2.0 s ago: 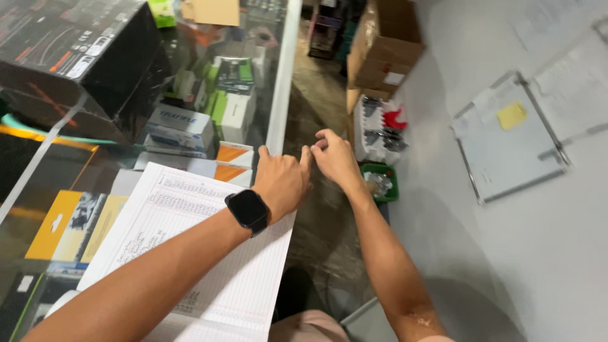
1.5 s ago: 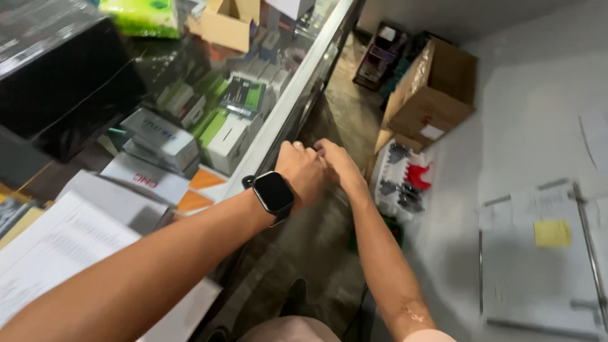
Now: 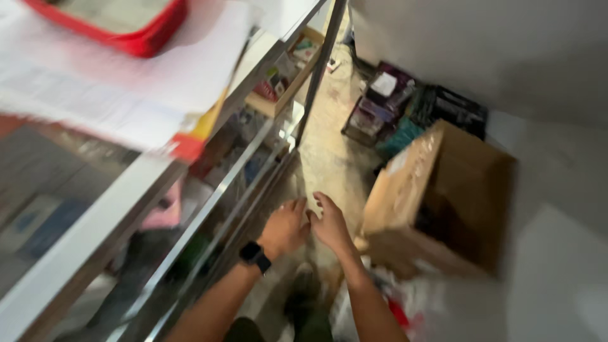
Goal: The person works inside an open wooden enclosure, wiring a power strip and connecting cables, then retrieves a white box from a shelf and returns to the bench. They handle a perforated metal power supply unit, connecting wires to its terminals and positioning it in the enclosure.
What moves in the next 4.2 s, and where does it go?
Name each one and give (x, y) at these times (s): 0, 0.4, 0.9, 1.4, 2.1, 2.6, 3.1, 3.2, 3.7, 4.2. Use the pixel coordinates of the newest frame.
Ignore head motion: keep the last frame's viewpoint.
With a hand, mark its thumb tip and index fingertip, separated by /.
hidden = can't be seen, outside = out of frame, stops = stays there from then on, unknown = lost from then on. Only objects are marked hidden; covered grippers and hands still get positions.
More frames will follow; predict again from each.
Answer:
small white cardboard box: hidden hidden (271, 123) (271, 123) (267, 122) (272, 119) (291, 138) (292, 143) (309, 164) (298, 209)
small white cardboard box: hidden hidden hidden hidden hidden hidden hidden (292, 156) (288, 168) (282, 189)
left hand: (310, 231)/(305, 202) (301, 199)/(295, 183) (286, 168)/(281, 157) (276, 145)/(270, 143) (260, 121)/(249, 118) (268, 121)/(254, 114) (279, 137)/(277, 136) (285, 145)/(285, 143) (293, 175)/(290, 173) (293, 215)/(280, 188)
right hand: (311, 214)/(317, 196) (305, 183)/(309, 172) (287, 163)/(289, 155) (275, 153)/(278, 148) (276, 167)/(273, 161) (287, 153)/(286, 149) (301, 143)/(304, 138) (304, 147)/(307, 141) (313, 165)/(317, 157) (312, 193)/(307, 178)

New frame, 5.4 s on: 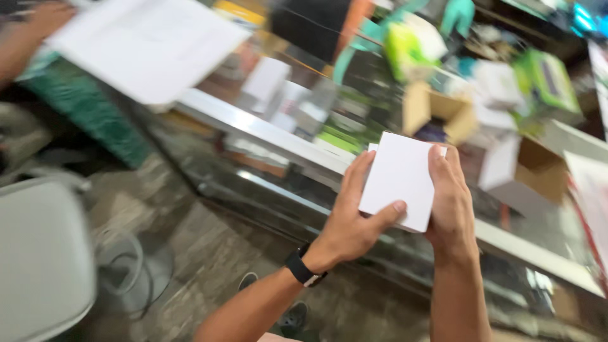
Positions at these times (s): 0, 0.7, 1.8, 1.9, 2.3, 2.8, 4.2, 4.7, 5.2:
small white cardboard box: (401, 181) (96, 139) (66, 13) outside outside outside outside outside outside
small white cardboard box: (372, 150) (132, 179) (105, 54) (114, 42) (133, 25) (144, 7) outside outside outside
left hand: (403, 209)/(371, 152) (64, 146)/(65, 132) (23, 14)/(51, 20) outside/(64, 1) outside outside outside outside outside
right hand: (438, 153)/(422, 151) (130, 102)/(129, 113) outside outside outside outside outside outside outside

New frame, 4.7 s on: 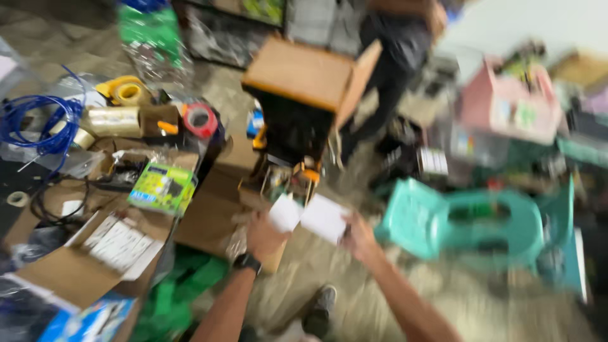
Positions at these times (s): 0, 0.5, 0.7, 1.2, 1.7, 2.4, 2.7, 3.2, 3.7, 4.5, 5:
small white cardboard box: (325, 218) (304, 190) (285, 187) (262, 187) (267, 184) (275, 234) (272, 231) (285, 214) (304, 184) (313, 199) (315, 200)
small white cardboard box: (285, 213) (262, 204) (251, 199) (236, 207) (247, 222) (267, 264) (252, 256) (278, 234) stops
left hand: (290, 230)/(270, 206) (278, 206)/(257, 212) (267, 202)/(248, 209) (252, 204)/(225, 220) (266, 210)/(246, 240) (277, 251)/(268, 274) (259, 251)/(249, 257) (271, 244)/(261, 247) (316, 195)/(313, 168) (327, 197)/(314, 192) (327, 196)/(308, 200)
right hand: (342, 216)/(341, 213) (314, 186)/(311, 184) (293, 185)/(294, 179) (267, 192)/(263, 190) (281, 189)/(272, 184) (289, 232)/(271, 221) (286, 229)/(267, 218) (297, 210)/(280, 201) (314, 184)/(299, 174) (310, 195)/(295, 189) (312, 177)/(311, 175)

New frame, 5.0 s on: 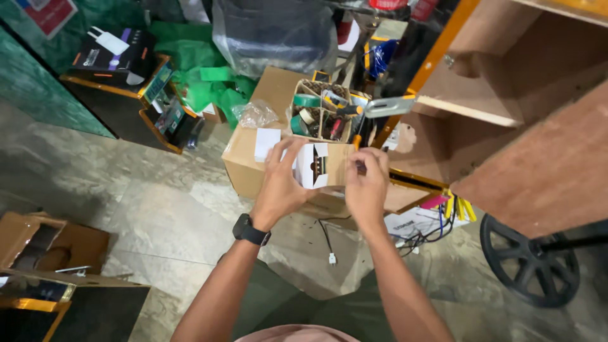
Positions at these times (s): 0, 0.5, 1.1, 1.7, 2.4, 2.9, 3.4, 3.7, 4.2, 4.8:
small white cardboard box: (310, 165) (298, 160) (302, 161) (303, 142) (275, 129) (264, 151) (274, 142) (280, 134) (283, 123) (283, 123)
perforated metal power supply: (319, 166) (310, 161) (318, 160) (318, 176) (321, 163) (330, 165) (307, 161) (306, 155) (307, 135) (296, 109)
left hand: (322, 189)/(305, 142) (305, 182)/(295, 138) (314, 184)/(303, 138) (311, 176)/(327, 141) (279, 148)/(287, 109) (280, 155)/(241, 150) (295, 147)/(259, 138) (282, 136)/(268, 122) (314, 167)/(317, 130) (307, 126)/(297, 103)
right hand: (349, 161)/(352, 156) (317, 175)/(313, 167) (315, 182)/(335, 137) (324, 172)/(321, 154) (334, 167)/(340, 155) (346, 173)/(344, 165) (323, 166)/(326, 165) (320, 162)/(327, 168) (325, 141)/(334, 151) (343, 108)/(360, 111)

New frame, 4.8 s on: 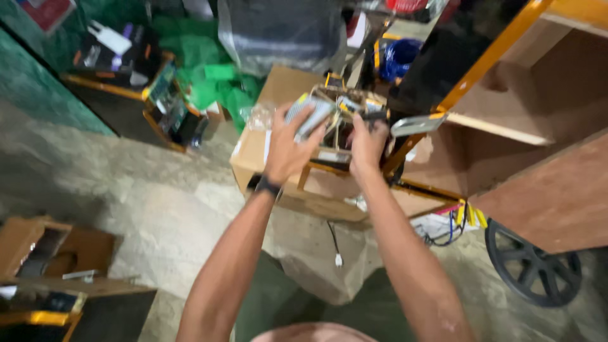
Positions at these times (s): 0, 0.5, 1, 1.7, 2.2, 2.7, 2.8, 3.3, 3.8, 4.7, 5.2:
perforated metal power supply: (310, 116) (326, 118) (343, 137) (347, 134) (344, 133) stops
black and orange screwdriver: (372, 116) (365, 129) (403, 149) (381, 142) (381, 153) (375, 163) (374, 163) (376, 148) (359, 132) stops
left hand: (320, 133)/(310, 109) (335, 140)/(330, 113) (348, 158)/(353, 137) (341, 150)/(351, 137) (355, 188)/(355, 184) (337, 156)/(331, 154) (335, 158)/(329, 155) (343, 154)/(340, 149) (327, 166)/(344, 127) (335, 163)/(339, 127) (337, 163)/(343, 124)
right hand: (355, 113)/(371, 115) (358, 126)/(370, 119) (397, 149)/(416, 136) (373, 145)/(389, 126) (385, 145)/(398, 123) (384, 157)/(390, 155) (383, 156)/(388, 154) (374, 146)/(391, 135) (350, 138)/(362, 110) (347, 133)/(357, 102) (347, 136)/(357, 107)

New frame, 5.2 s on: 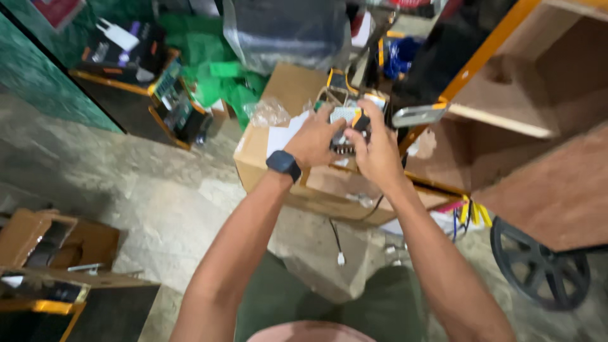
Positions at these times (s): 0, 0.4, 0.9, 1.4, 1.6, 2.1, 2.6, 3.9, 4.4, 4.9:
black and orange screwdriver: (359, 122) (358, 121) (360, 125) (359, 119) (358, 120) (366, 125) (356, 122) (359, 120) (345, 119) (356, 117)
right hand: (350, 131)/(360, 101) (350, 130)/(358, 102) (353, 132)/(361, 106) (350, 127)/(359, 101) (348, 130)/(359, 102) (356, 132)/(367, 103) (346, 130)/(356, 104) (343, 126)/(353, 105) (336, 123)/(338, 104) (342, 123)/(354, 98)

